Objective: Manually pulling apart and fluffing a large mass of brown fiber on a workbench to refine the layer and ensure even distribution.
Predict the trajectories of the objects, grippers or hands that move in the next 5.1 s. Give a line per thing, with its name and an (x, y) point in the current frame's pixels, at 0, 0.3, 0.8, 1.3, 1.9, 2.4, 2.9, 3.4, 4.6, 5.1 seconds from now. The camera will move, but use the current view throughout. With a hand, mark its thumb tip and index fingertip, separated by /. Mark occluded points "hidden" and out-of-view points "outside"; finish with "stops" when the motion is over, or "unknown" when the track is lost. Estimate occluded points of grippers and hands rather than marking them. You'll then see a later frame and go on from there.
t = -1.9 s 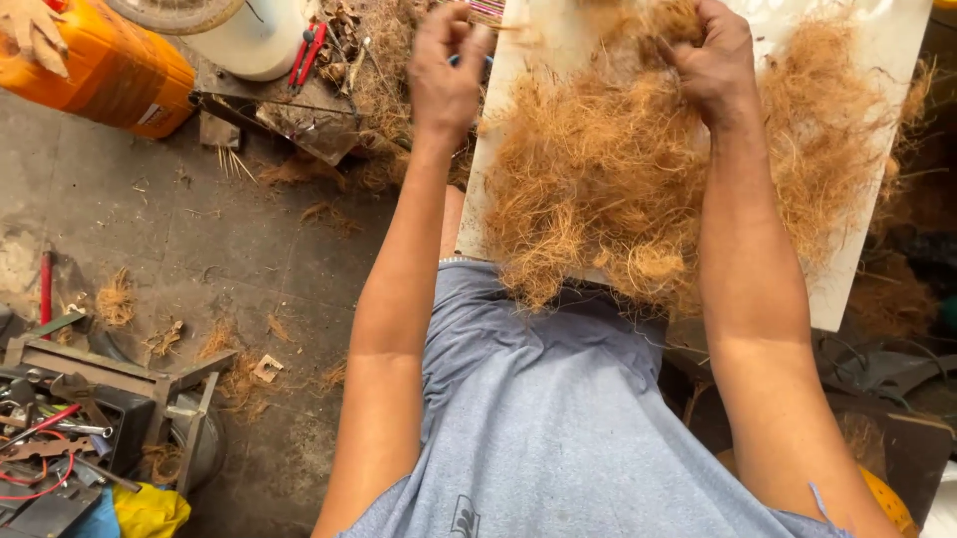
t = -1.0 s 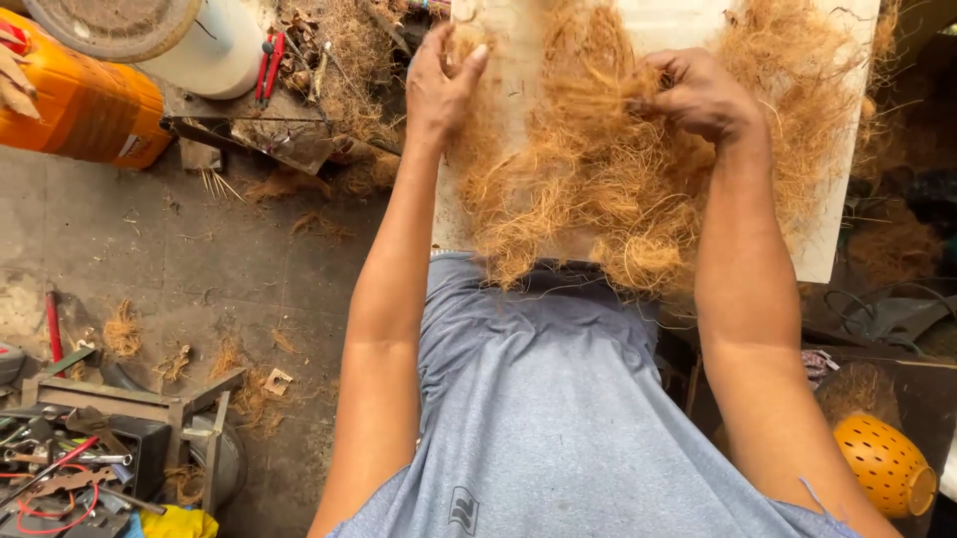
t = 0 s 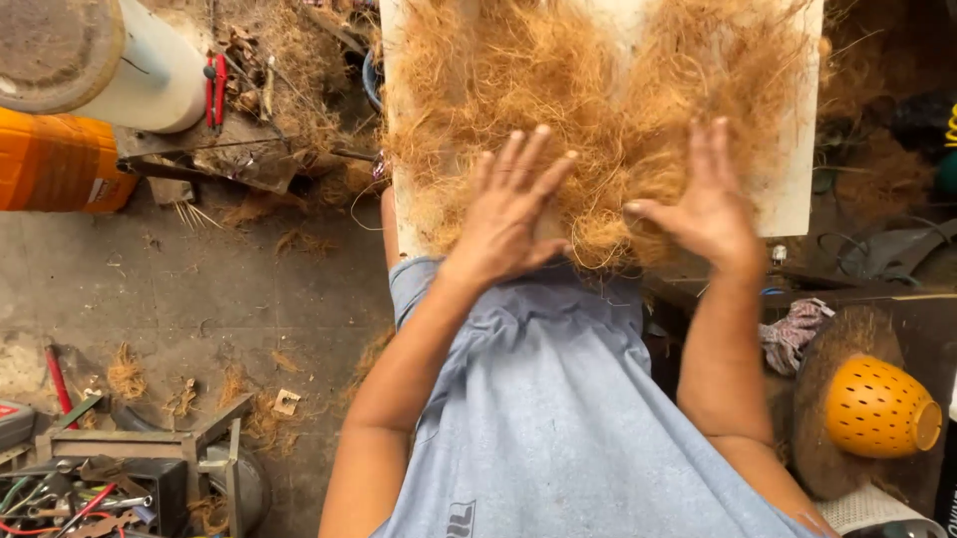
mass of brown coconut fiber: (591, 120) (592, 118) (577, 124) (557, 125) (599, 128) (570, 123) (577, 126) (570, 123) (568, 123) (559, 127)
left hand: (566, 252)/(570, 150) (556, 201)/(563, 190) (591, 254)/(574, 201) (619, 227)/(636, 160) (719, 194)/(714, 141) (612, 33)/(628, 14) (638, 10)/outside outside/(594, 5) (747, 174)/(733, 135) (763, 141)/(754, 136)
right hand: (622, 206)/(702, 118) (739, 128)/(739, 89) (670, 219)/(678, 149) (693, 89)/(697, 60) outside/(775, 32) (771, 50)/(779, 27) (729, 171)/(773, 108) (750, 205)/(803, 159) (783, 85)/(778, 68) unknown

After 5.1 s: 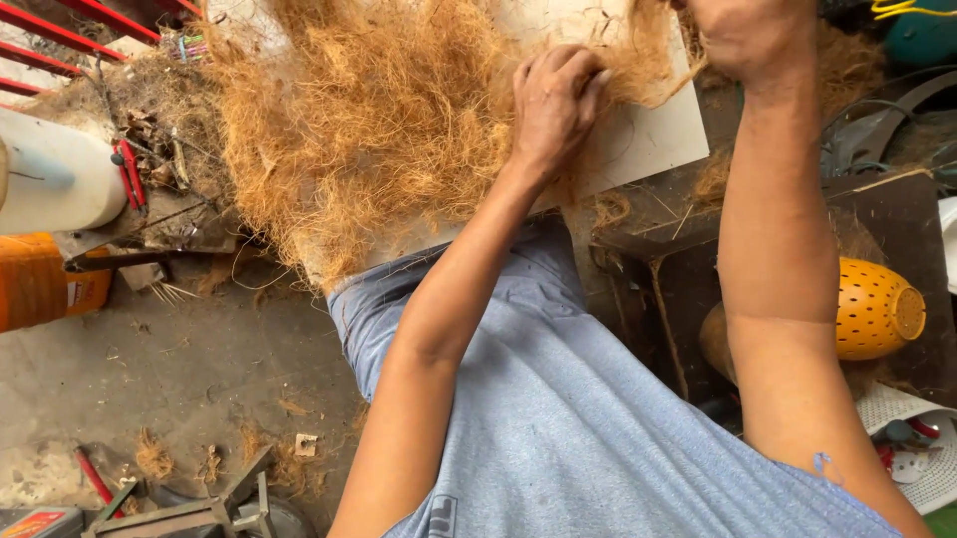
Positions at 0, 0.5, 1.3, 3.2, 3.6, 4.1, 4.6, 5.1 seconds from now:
mass of brown coconut fiber: (411, 120) (415, 122) (422, 125) (421, 130) stops
left hand: (610, 75)/(603, 72) (598, 51)/(601, 56) (561, 122)/(551, 115) (594, 161)/(600, 116) (554, 113)/(544, 58) (513, 75)/(519, 74) (553, 96)/(539, 48) (546, 71)/(539, 84)

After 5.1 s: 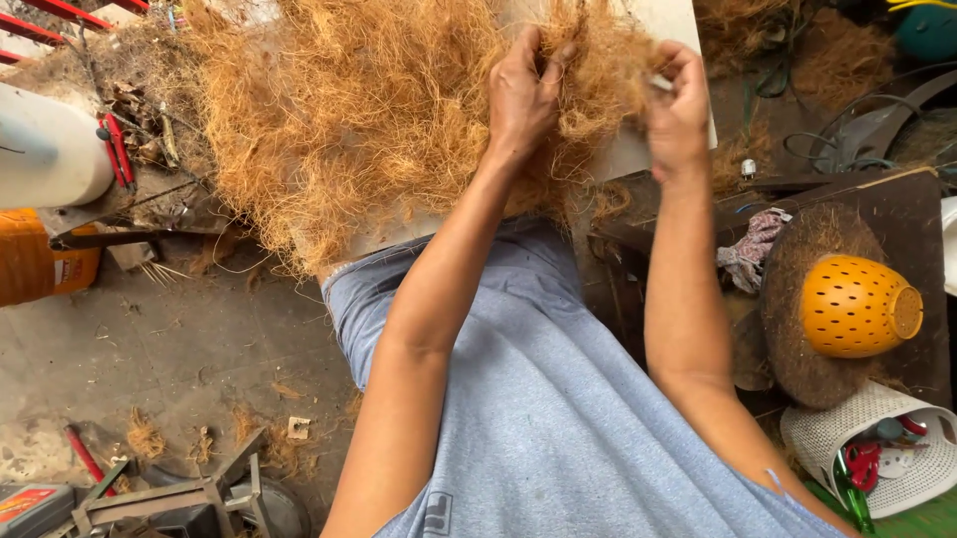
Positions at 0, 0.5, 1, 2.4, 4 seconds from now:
left hand: (554, 52)/(546, 66) (518, 45)/(514, 7) (663, 95)/(646, 61) (605, 91)/(605, 70) (608, 82)/(572, 18)
right hand: (633, 71)/(654, 49) (718, 77)/(712, 73) (697, 87)/(693, 82) (680, 61)/(676, 83) (650, 64)/(660, 33)

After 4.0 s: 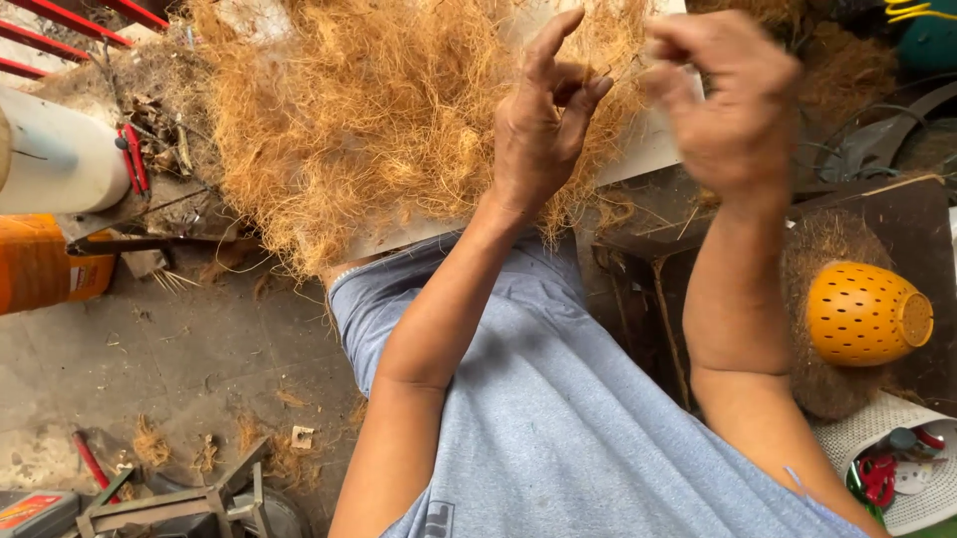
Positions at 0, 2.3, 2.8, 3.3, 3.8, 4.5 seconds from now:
left hand: (602, 82)/(565, 18) (566, 62)/(564, 77) (545, 46)/(544, 62) (589, 65)/(574, 15) (504, 25)/(499, 28) (578, 130)/(569, 110)

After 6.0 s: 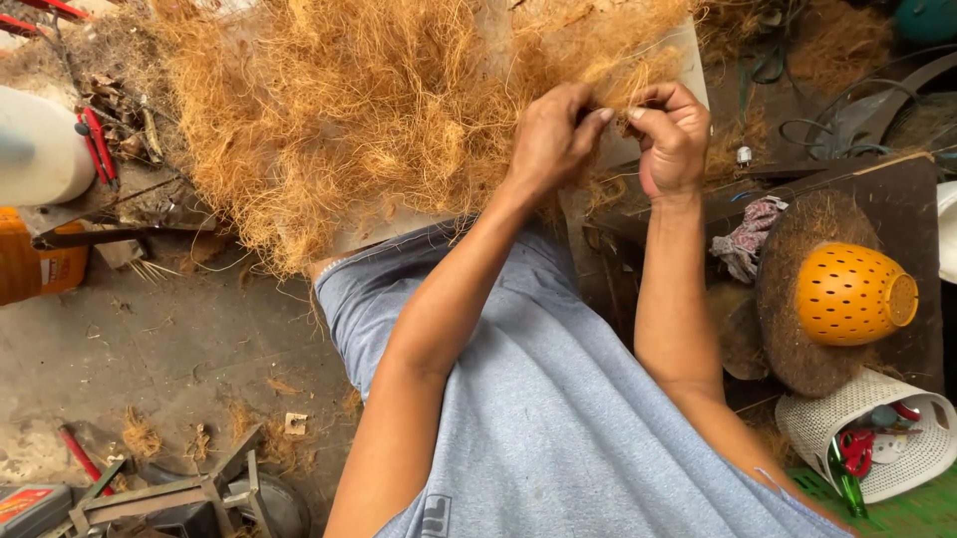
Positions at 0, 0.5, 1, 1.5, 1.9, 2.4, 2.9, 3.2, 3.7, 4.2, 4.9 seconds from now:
mass of brown coconut fiber: (396, 105) (402, 109) (405, 107) (405, 109) (406, 107) (409, 107) (401, 113) (408, 115) (403, 100) (391, 90) (397, 72)
left hand: (608, 112)/(594, 121) (605, 102)/(592, 60) (584, 98)/(582, 83) (604, 110)/(589, 64) (560, 104)/(566, 103) (537, 123)/(568, 97) (584, 185)/(599, 134) (522, 193)/(493, 131) (542, 214)/(521, 154) (320, 189)/(257, 161) (321, 42)/(255, 6)
right hand: (637, 110)/(642, 100) (633, 112)/(631, 99) (675, 90)/(683, 90) (622, 101)/(624, 108) (779, 54)/(776, 65) (906, 26)/(919, 40) (770, 47)/(761, 42) (515, 126)/(575, 50) (577, 73)/(575, 22) (479, 153)/(488, 65) (288, 38)/outside

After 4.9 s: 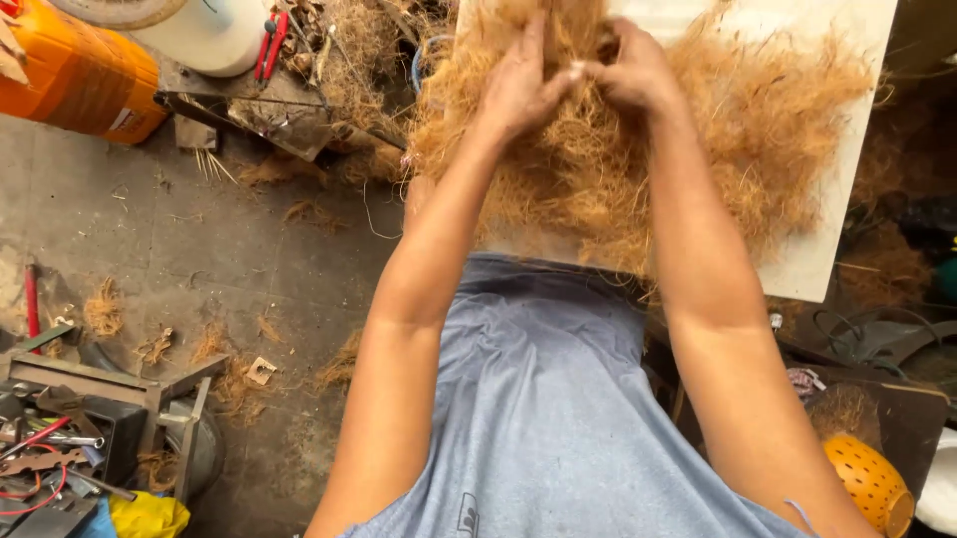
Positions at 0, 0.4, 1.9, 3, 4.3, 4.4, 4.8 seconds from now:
mass of brown coconut fiber: (628, 127) (628, 132) (653, 136) (646, 151) (644, 159) (652, 164) (647, 167)
left hand: (577, 73)/(544, 19) (533, 16)/(522, 6) (529, 100)/(477, 46) (559, 98)/(561, 59) (567, 99)/(572, 82) (595, 115)/(601, 99) (598, 135)/(597, 143)
right hand: (571, 59)/(606, 23) (657, 43)/(660, 47) (572, 86)/(573, 73) (657, 87)/(664, 76) (621, 90)/(624, 89) (614, 98)/(620, 98) (687, 112)/(684, 123)

